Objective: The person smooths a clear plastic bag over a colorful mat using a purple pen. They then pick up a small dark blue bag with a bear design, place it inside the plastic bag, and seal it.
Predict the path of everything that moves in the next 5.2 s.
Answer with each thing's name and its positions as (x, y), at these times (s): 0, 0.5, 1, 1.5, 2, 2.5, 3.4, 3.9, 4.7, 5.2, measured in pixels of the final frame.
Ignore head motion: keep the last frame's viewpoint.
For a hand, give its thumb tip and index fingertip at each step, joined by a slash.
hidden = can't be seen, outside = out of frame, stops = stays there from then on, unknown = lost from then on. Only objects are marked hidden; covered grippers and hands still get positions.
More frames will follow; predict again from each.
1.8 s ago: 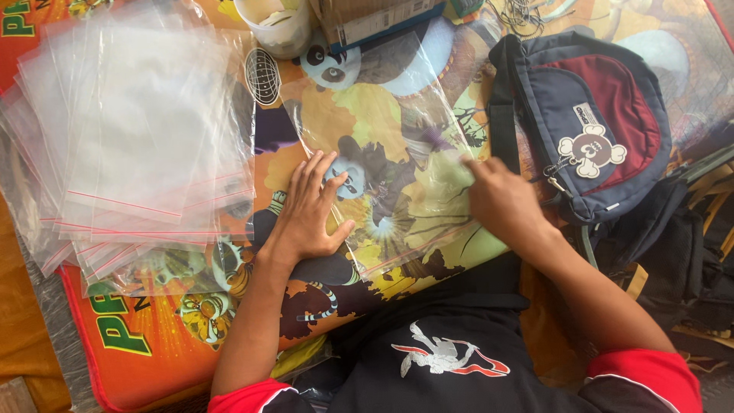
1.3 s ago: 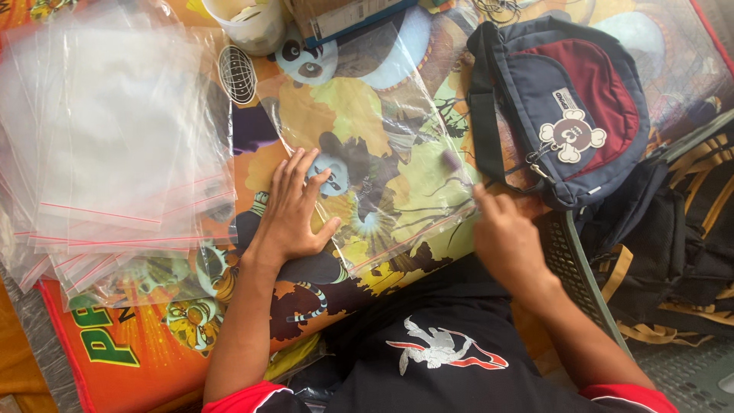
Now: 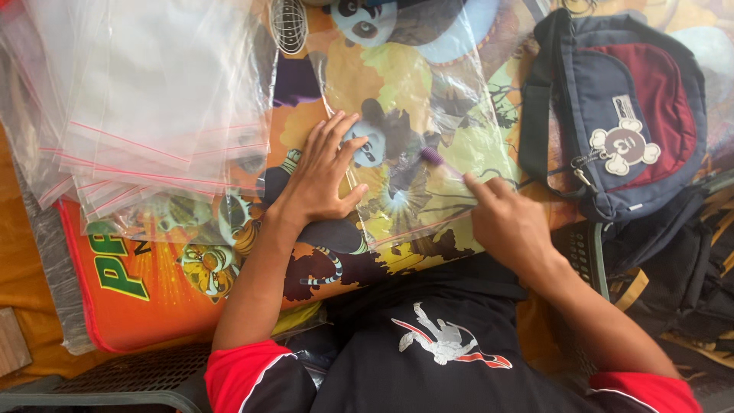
purple pen: (447, 169) (382, 220) (397, 216) (337, 99) (440, 37) (433, 16) (424, 185) (511, 185) (383, 233) (378, 153)
left hand: (366, 185)/(368, 139) (357, 160)/(365, 136) (353, 162)/(364, 135) (348, 196)/(342, 114) (363, 189)/(372, 147) (365, 189)/(372, 148) (368, 188)/(377, 149) (371, 187)/(378, 148) (356, 166)/(371, 145) (372, 199)/(363, 116)
right hand: (479, 215)/(463, 194) (431, 223)/(401, 210) (433, 214)/(400, 218) (387, 104)/(369, 105) (459, 79)/(445, 52) (450, 72)/(442, 40) (477, 212)/(454, 184) (522, 237)/(513, 214) (431, 237)/(412, 222) (421, 159)/(401, 158)

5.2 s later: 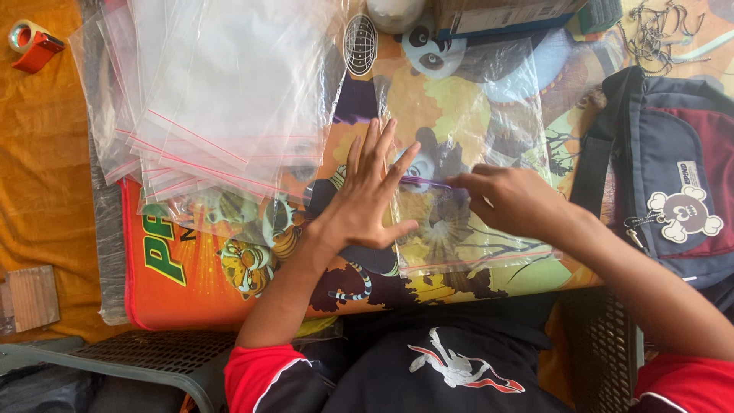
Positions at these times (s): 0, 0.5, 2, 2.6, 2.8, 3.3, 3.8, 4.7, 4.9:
purple pen: (427, 182) (439, 70) (595, 44) stops
small navy and maroon bag with bear tag: (682, 174) (682, 174) (682, 174) (682, 174) (682, 174) (682, 174) (689, 217) (610, 233) (570, 219)
left hand: (415, 227)/(422, 148) (421, 236)/(444, 192) (478, 264)/(461, 244) (425, 244)/(435, 241) (406, 246)/(423, 240) (526, 262)/(510, 237) (656, 208)/(615, 189) (614, 218)/(591, 206) (543, 200)/(535, 193)
right hand: (470, 196)/(450, 191) (481, 70)/(473, 71) (494, 252)/(505, 232) (542, 224)/(533, 216) (560, 224)/(553, 212) outside outside (664, 302)/(715, 251) (672, 288)/(715, 215)

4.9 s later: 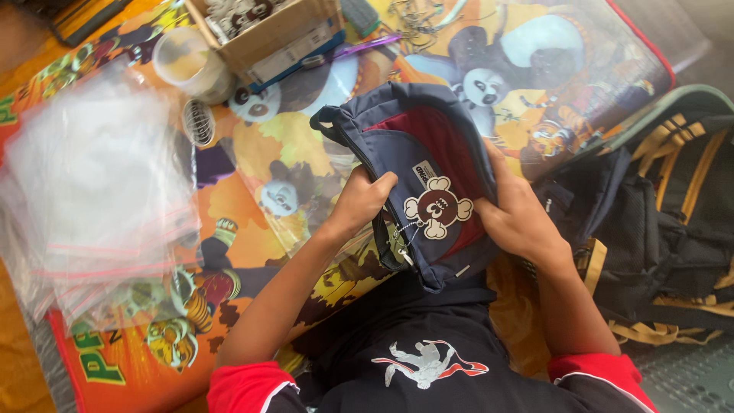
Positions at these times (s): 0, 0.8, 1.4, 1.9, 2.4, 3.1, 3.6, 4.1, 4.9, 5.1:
clear plastic zip bag: (307, 172) (307, 172) (307, 172) (312, 162) (320, 161) (321, 160) (312, 156) (300, 147) (303, 164) (300, 179)
small navy and maroon bag with bear tag: (422, 181) (337, 196) (344, 195) (378, 178) (419, 195) (400, 283) (400, 231) (384, 213) (379, 224) (375, 235)
left hand: (389, 177)/(389, 173) (345, 203)/(351, 198) (350, 196)/(358, 197) (371, 240)/(366, 227) (355, 259)/(340, 245) (326, 230)/(327, 234) (319, 218)/(323, 219) (341, 214)/(342, 213) (380, 213)/(362, 178) (413, 189)/(398, 154)
right hand: (477, 202)/(474, 133) (343, 241)/(373, 170) (362, 251)/(378, 178) (409, 220)/(420, 169) (455, 234)/(460, 188) (474, 308)/(437, 246) (449, 273)/(452, 213) (409, 259)/(427, 204) (406, 277)/(421, 223) (403, 279)/(420, 229)

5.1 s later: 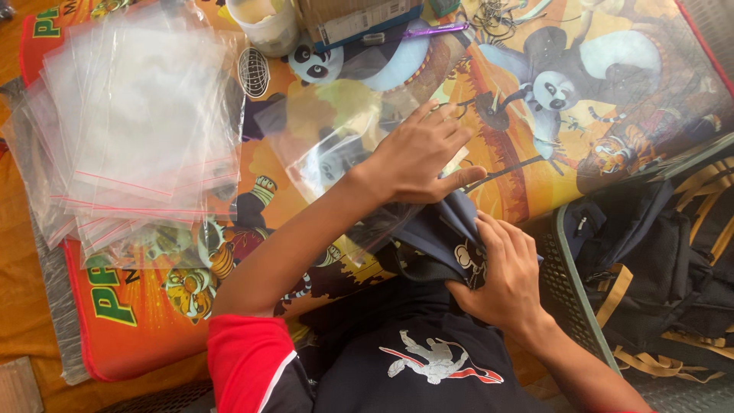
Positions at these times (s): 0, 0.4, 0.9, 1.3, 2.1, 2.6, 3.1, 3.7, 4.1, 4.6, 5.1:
clear plastic zip bag: (350, 149) (392, 121) (415, 117) (395, 113) (366, 114) (361, 118) (368, 119) (368, 120) (370, 122) (386, 138) (383, 139)
small navy and maroon bag with bear tag: (430, 218) (410, 183) (430, 174) (410, 173) (390, 163) (393, 182) (387, 177) (387, 174) (386, 176) (386, 138) (383, 137)
left hand: (485, 177)/(467, 140) (528, 225)/(517, 196) (396, 224)/(378, 163) (351, 199)/(353, 188) (377, 221)/(377, 226) (353, 225)/(345, 196) (362, 217)/(346, 211) (362, 215)/(346, 217) (390, 292)/(349, 210) (375, 234)/(352, 234) (358, 238)/(354, 244)
right hand: (446, 267)/(478, 219) (443, 238)/(468, 215) (457, 232)/(492, 182) (435, 228)/(473, 185) (393, 203)/(442, 161) (452, 179)/(465, 146) (456, 176)/(474, 178) (463, 186)/(455, 173) (457, 229)/(450, 172) (431, 216)/(433, 201) (434, 214)/(448, 205)

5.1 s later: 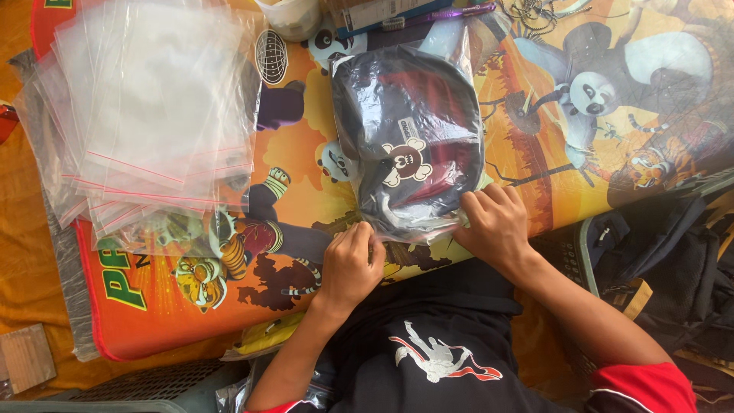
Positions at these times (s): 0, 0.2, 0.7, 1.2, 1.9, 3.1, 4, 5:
left hand: (375, 240)/(370, 247) (362, 237)/(361, 230) (393, 239)/(374, 235) (363, 231)/(355, 229) (357, 251)/(355, 237) (404, 165)/(392, 113) (386, 151)/(386, 119) (378, 146)/(380, 118)
right hand: (455, 218)/(471, 211) (441, 226)/(458, 202) (434, 203)/(445, 206) (488, 210)/(494, 204) (497, 208)/(494, 204) (403, 197)/(418, 134) (386, 118)/(410, 106) outside

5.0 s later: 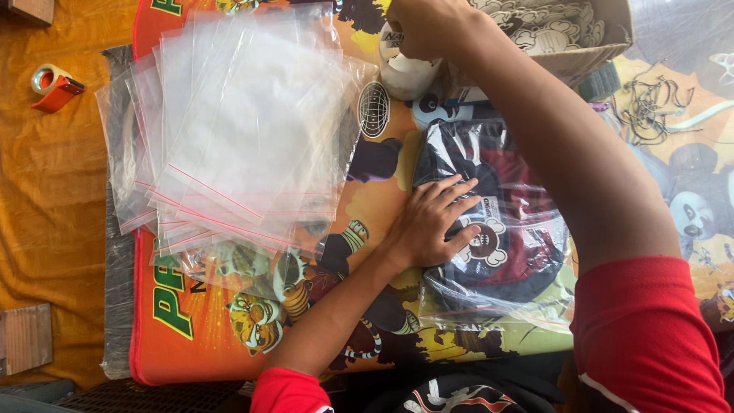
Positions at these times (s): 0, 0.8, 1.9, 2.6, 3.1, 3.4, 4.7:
clear plastic zip bag: (495, 218) (495, 218) (526, 233) (527, 238) (503, 218) (509, 219) (508, 223)
white NAWIRI sticker: hidden hidden (527, 358) (521, 206) stops
left hand: (477, 230)/(480, 199) (479, 233)/(482, 204) (491, 312)/(502, 311) (506, 334)/(508, 331) (463, 314)/(480, 292) (469, 311)/(480, 288) (465, 313)/(475, 288)
right hand: (417, 45)/(422, 39) (525, 103)/(543, 117) (527, 383)/(524, 366) (452, 261)/(496, 209) (562, 354)/(567, 357) (593, 326)/(589, 326) (583, 326)/(582, 327)

